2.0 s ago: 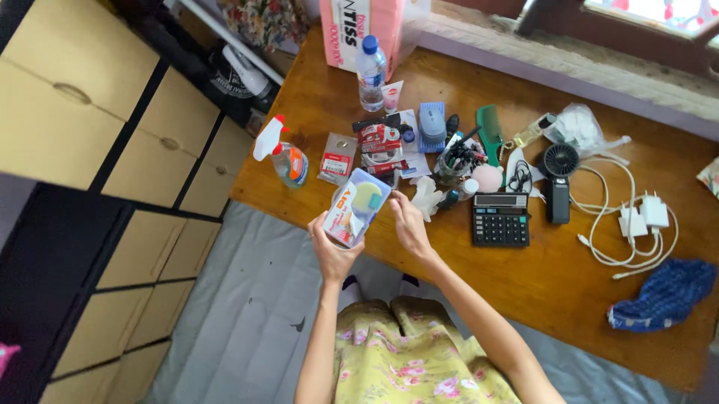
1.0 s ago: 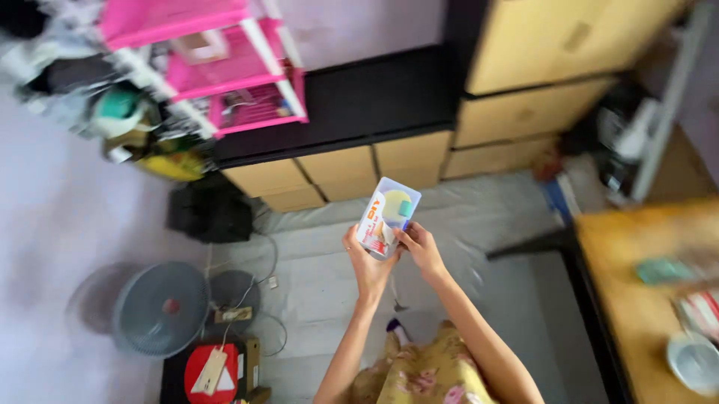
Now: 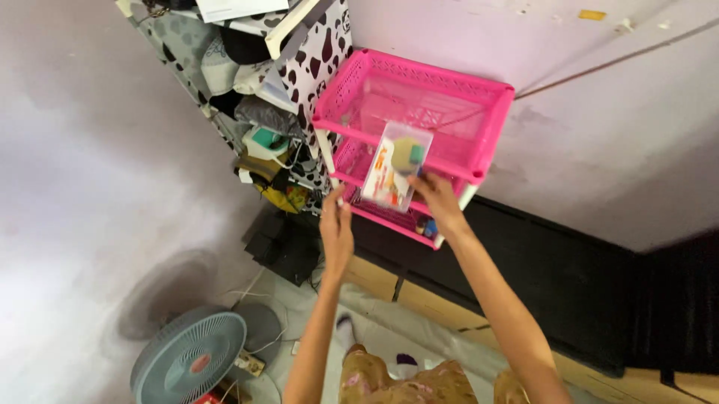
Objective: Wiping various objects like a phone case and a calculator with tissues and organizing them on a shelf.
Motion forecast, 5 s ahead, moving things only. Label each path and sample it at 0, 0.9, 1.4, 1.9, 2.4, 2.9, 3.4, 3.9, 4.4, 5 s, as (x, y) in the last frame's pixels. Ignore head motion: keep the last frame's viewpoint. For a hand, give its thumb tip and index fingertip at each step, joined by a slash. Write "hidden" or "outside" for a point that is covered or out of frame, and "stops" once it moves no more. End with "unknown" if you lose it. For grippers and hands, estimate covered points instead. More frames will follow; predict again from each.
clear rectangular DIY box: (397, 166) (372, 92) (372, 84) (372, 84) hidden hidden hidden hidden hidden hidden
left hand: (344, 205)/(340, 188) (350, 115)/(354, 100) (360, 118)/(360, 103) (499, 255)/(510, 251) outside outside outside outside outside outside
right hand: (410, 180)/(406, 178) (388, 106)/(395, 116) (393, 121)/(398, 111) (508, 265)/(513, 258) outside outside outside outside outside outside

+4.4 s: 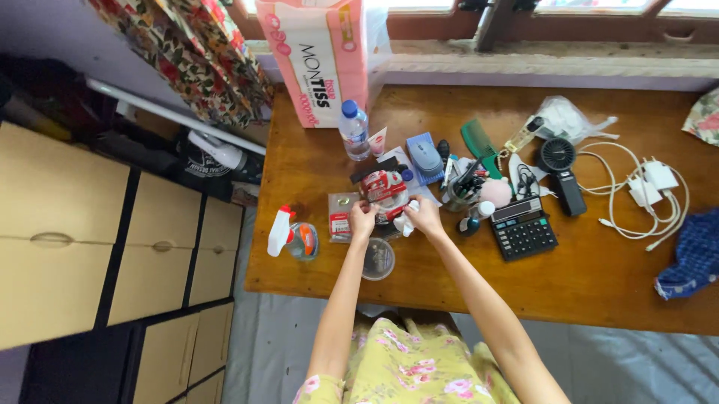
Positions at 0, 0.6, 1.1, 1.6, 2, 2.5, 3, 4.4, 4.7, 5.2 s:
crumpled white tissue: (406, 219) (399, 208) (405, 216) (409, 208) (416, 204) (382, 180) (368, 194) (412, 190) (372, 203) (378, 196)
stack of plastic-wrapped phone cases: (388, 228) (388, 228) (388, 228) (391, 179) (376, 188) (383, 202) (373, 199) (372, 204) (377, 207) (387, 218)
red and black packet: (383, 189) (347, 176) (322, 175) (289, 196) stops
left hand: (378, 204)/(366, 200) (353, 200)/(335, 189) (367, 206)/(361, 194) (373, 197)/(367, 189) (372, 204)/(371, 191) (382, 220)/(376, 207) (376, 219)/(362, 210) (372, 220)/(357, 203) (379, 228)/(363, 202) (389, 237)/(375, 212)
right hand: (403, 207)/(408, 196) (397, 196)/(400, 185) (400, 198)/(415, 195) (406, 186)/(415, 184) (405, 191)/(412, 188) (387, 216)/(385, 185) (381, 216)/(360, 200) (406, 192)/(408, 182) (391, 227)/(370, 217) (385, 213)/(369, 193)

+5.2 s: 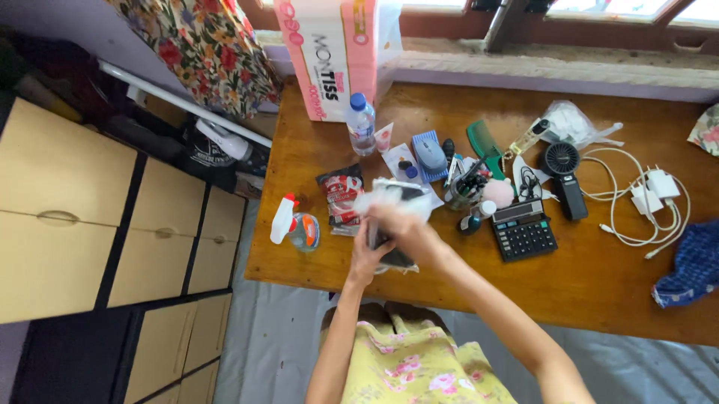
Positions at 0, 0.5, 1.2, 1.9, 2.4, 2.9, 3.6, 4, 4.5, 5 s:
crumpled white tissue: (388, 203) (389, 223) (395, 239) (418, 232) (429, 232) (394, 177) (397, 235) (404, 254) stops
stack of plastic-wrapped phone cases: (393, 224) (383, 213) (378, 206) (386, 209) (390, 203) (400, 214) (390, 208) (381, 209) (383, 210) (387, 208)
left hand: (396, 243)/(382, 218) (377, 230)/(369, 211) (352, 220)/(371, 226) (393, 217)/(367, 204) (382, 217)/(379, 204) (386, 212)/(389, 198) (352, 217)/(372, 207) (346, 211)/(369, 208) (356, 207)/(365, 203) (359, 205)/(372, 207)
right hand: (394, 219)/(380, 199) (401, 248)/(379, 224) (377, 248)/(366, 226) (404, 220)/(404, 211) (423, 207)/(423, 195) (419, 191)/(419, 170) (399, 251)/(376, 233) (400, 263)/(375, 241) (404, 262)/(381, 243) (392, 255)/(375, 236)

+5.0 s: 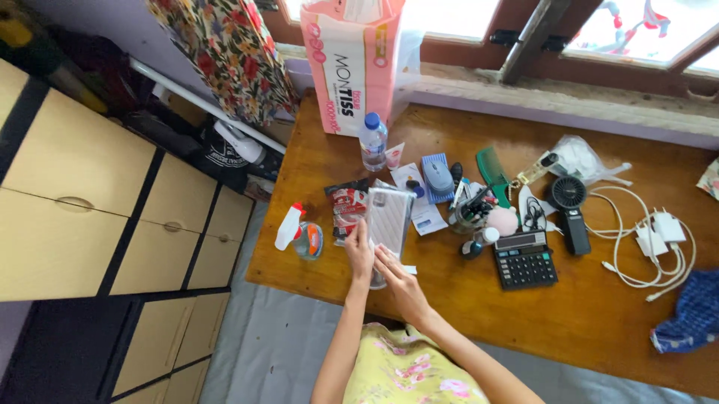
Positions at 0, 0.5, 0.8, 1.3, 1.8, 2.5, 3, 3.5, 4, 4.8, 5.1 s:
crumpled white tissue: (402, 267) (391, 256) (374, 189) (384, 181) (375, 181) (409, 206) (415, 217) stops
stack of plastic-wrapped phone cases: (388, 227) (384, 227) (385, 230) (381, 226) (376, 224) (348, 236) (332, 294) outside outside outside hidden
left hand: (361, 221)/(373, 225) (349, 222)/(365, 223) (352, 222)/(373, 218) (350, 220)/(371, 232) (357, 217)/(365, 214) (337, 235)/(341, 230) (335, 296)/(326, 288) outside outside outside unknown
right hand: (390, 272)/(376, 252) (385, 272)/(368, 247) (389, 220)/(376, 192) (399, 207)/(387, 182) (393, 208)/(379, 185) (403, 208)/(404, 193) (355, 298)/(355, 278) outside outside outside outside

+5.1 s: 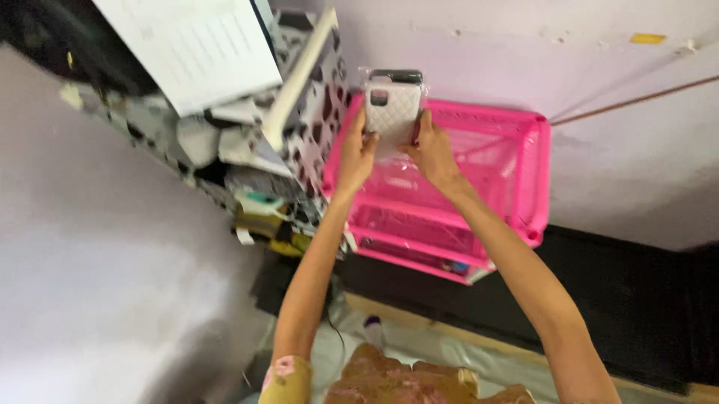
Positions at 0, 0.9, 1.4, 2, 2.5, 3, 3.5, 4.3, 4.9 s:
stack of plastic-wrapped phone cases: (393, 112) (393, 84) (396, 84) (398, 80) hidden hidden hidden hidden hidden
left hand: (381, 133)/(369, 98) (390, 112)/(372, 92) (390, 114)/(369, 93) (455, 180)/(456, 166) outside outside outside outside outside
right hand: (402, 148)/(419, 123) (403, 109)/(419, 101) (404, 114)/(423, 96) (461, 179)/(465, 164) outside outside outside outside outside

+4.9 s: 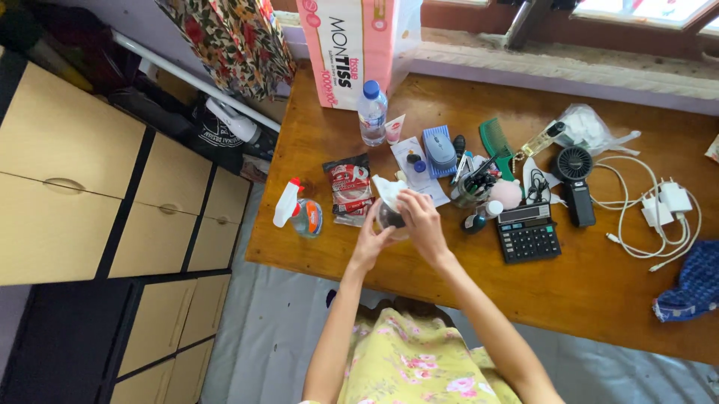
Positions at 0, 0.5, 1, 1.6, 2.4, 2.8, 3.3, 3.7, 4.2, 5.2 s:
crumpled white tissue: (390, 191) (376, 205) (377, 194) (417, 210) (407, 203) (391, 229) (392, 223) (403, 207) (403, 199) (391, 215)
round clear plastic container: (392, 218) (385, 210) (387, 214) (385, 212) (392, 226) (378, 207) (373, 211) (378, 219) (381, 218) (370, 210)
left hand: (395, 227)/(382, 199) (393, 228)/(381, 199) (391, 228)/(373, 197) (386, 217)/(367, 192) (390, 226)/(388, 208) (377, 203)/(370, 196) (375, 202)/(371, 191) (381, 211)/(380, 197) (385, 213)/(383, 198) (368, 208)/(366, 195)
right hand: (398, 209)/(400, 197) (397, 230)/(393, 206) (396, 220)/(387, 204) (423, 206)/(409, 200) (416, 202)/(402, 200) (395, 236)/(400, 219) (398, 229)/(399, 218) (402, 209)/(390, 198) (403, 203)/(394, 191) (395, 216)/(390, 199)

